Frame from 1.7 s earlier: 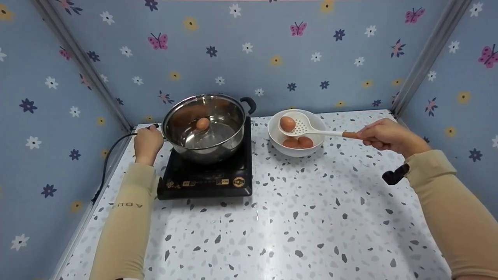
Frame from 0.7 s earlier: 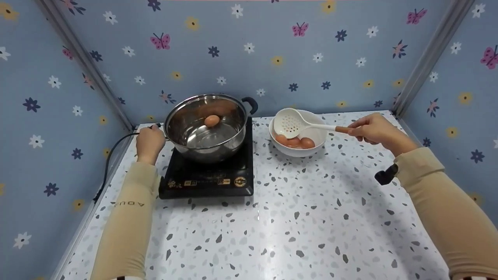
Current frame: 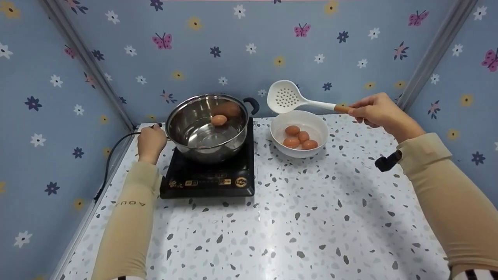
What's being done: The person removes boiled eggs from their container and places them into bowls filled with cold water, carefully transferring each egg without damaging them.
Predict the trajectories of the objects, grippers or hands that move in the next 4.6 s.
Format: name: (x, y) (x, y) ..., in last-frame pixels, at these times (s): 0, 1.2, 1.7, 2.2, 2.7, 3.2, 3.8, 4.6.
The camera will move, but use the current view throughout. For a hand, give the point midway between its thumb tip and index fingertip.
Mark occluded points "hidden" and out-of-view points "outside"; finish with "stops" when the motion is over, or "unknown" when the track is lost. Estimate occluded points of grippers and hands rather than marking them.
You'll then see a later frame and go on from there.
white slotted spoon with wooden handle: (306, 101) (263, 90) (251, 96) (244, 99) (245, 98) (246, 105) (244, 116) (237, 128)
right hand: (341, 107) (297, 92) (281, 95) (271, 97) (269, 96) (267, 99) (262, 97) (261, 101)

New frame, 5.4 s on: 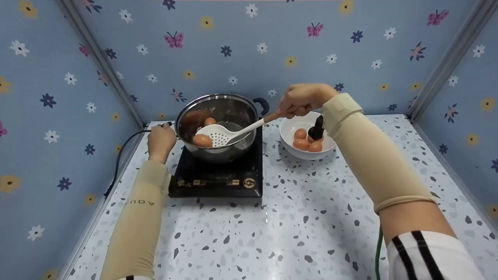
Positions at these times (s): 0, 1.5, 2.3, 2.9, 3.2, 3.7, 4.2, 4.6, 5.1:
white slotted spoon with wooden handle: (237, 134) (262, 114) (286, 108) (307, 109) (316, 112) (322, 119) (327, 126) (330, 134) (329, 133)
brown egg: (202, 141) (231, 110) (254, 102) (276, 100) (285, 101) (293, 109) (297, 118) (299, 128) (297, 132)
right hand: (274, 111) (304, 104) (328, 102) (349, 105) (359, 109) (364, 117) (368, 124) (366, 132) (361, 131)

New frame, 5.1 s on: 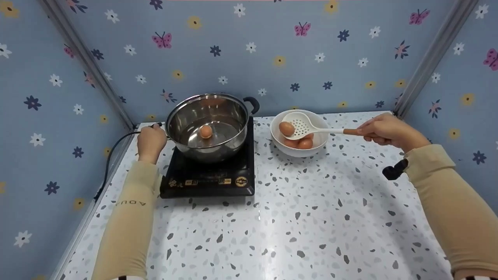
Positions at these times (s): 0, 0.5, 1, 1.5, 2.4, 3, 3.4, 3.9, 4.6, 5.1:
white slotted spoon with wooden handle: (318, 130) (315, 126) (310, 110) (296, 93) (262, 92) (249, 98) (248, 99) (246, 101) (244, 115) (238, 126)
right hand: (349, 128) (345, 124) (343, 111) (332, 94) (295, 91) (277, 93) (273, 94) (269, 94) (260, 97) (260, 99)

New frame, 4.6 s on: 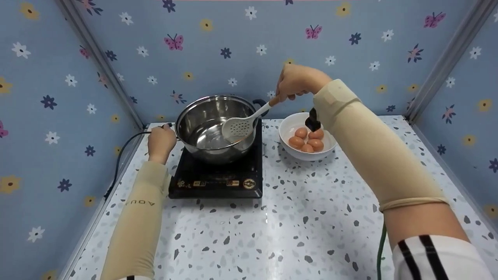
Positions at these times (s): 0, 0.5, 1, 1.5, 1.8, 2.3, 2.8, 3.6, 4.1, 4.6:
white slotted spoon with wooden handle: (254, 117) (248, 128) (238, 137) (231, 137) (231, 135) (236, 130) (247, 125) (265, 116) (278, 110) (296, 108)
brown egg: hidden hidden hidden (200, 142) (201, 138) (208, 129) (221, 120) (245, 107) (258, 100) (277, 96)
right hand: (270, 100) (270, 102) (268, 112) (265, 118) (266, 120) (272, 120) (285, 117) (303, 111) (319, 108) (338, 109)

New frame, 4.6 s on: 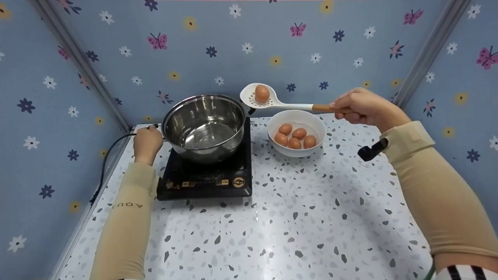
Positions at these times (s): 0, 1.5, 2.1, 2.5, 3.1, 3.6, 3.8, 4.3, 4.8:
white slotted spoon with wooden handle: (282, 105) (318, 129) (320, 132) (321, 130) (328, 119) (339, 118) (343, 121) (345, 136) hidden
brown egg: (262, 94) (295, 118) (290, 129) (291, 130) (295, 129) stops
right hand: (323, 105) (350, 133) (350, 134) (351, 134) (356, 131) (357, 134) (356, 139) (352, 152) unknown

